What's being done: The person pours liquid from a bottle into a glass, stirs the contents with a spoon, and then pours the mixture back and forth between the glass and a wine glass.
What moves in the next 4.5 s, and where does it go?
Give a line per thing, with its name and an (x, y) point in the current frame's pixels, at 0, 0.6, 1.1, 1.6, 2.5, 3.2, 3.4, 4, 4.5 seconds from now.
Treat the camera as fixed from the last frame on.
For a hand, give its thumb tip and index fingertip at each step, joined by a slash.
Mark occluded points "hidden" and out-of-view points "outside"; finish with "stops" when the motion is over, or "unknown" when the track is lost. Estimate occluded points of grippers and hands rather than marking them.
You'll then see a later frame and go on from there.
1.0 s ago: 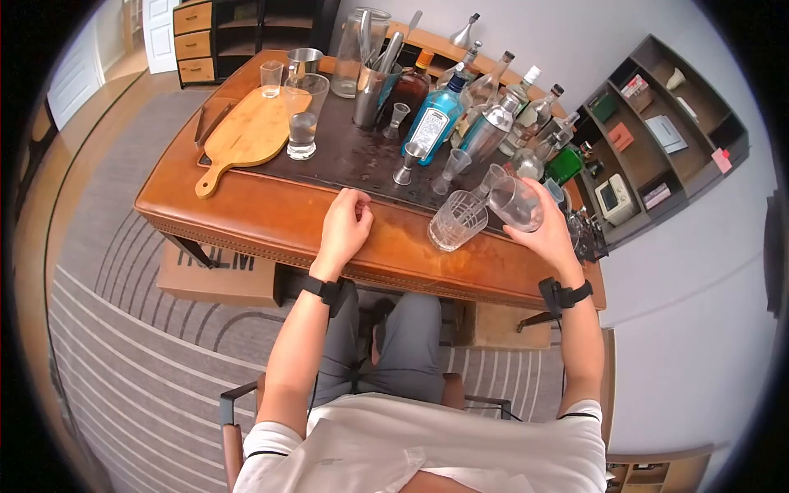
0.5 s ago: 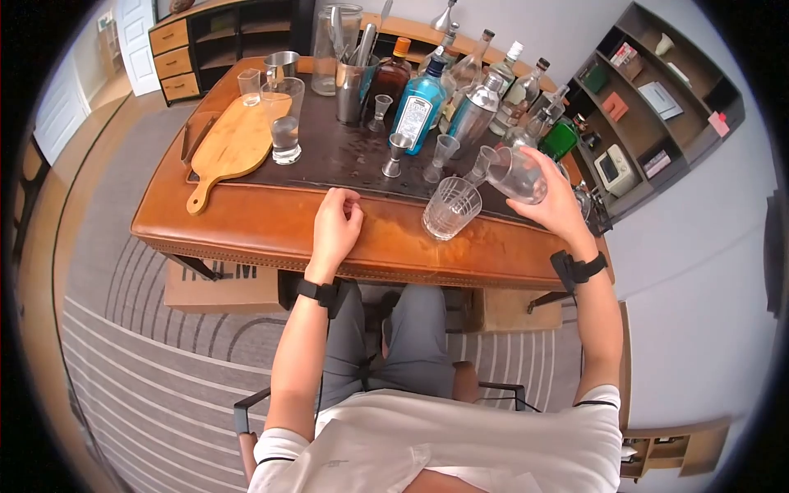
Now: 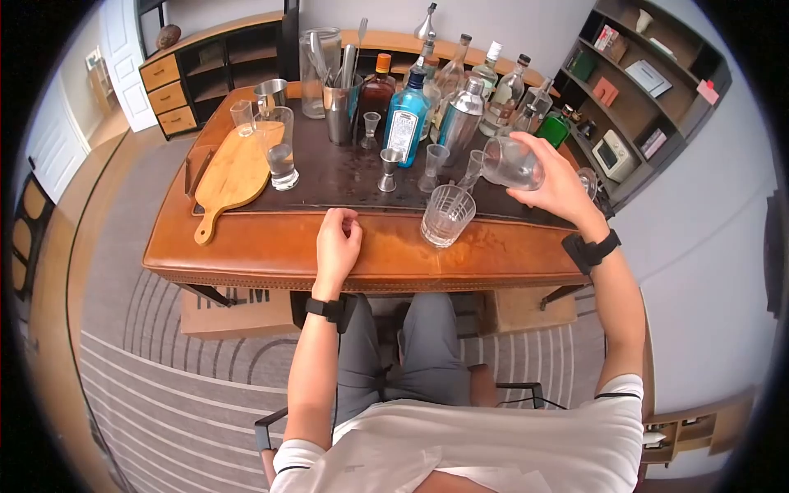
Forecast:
clear stemmed wine glass: (523, 165) (524, 146) (524, 150) (519, 161) (503, 171) (525, 151) (486, 167) (336, 175) (330, 124)
left hand: (355, 221)/(353, 216) (355, 222)/(353, 217) (355, 221)/(353, 216) (355, 222)/(353, 217) (355, 223)/(354, 217) (361, 221)/(355, 214) (385, 228)/(368, 201) (371, 185)/(355, 177) (351, 131)/(337, 126)
right hand: (517, 193)/(514, 135) (521, 172)/(515, 117) (522, 173)/(514, 119) (520, 183)/(505, 131) (507, 189)/(483, 152) (525, 153)/(528, 122) (488, 182)/(491, 132) (350, 240)/(397, 162) (509, 222)/(514, 217)

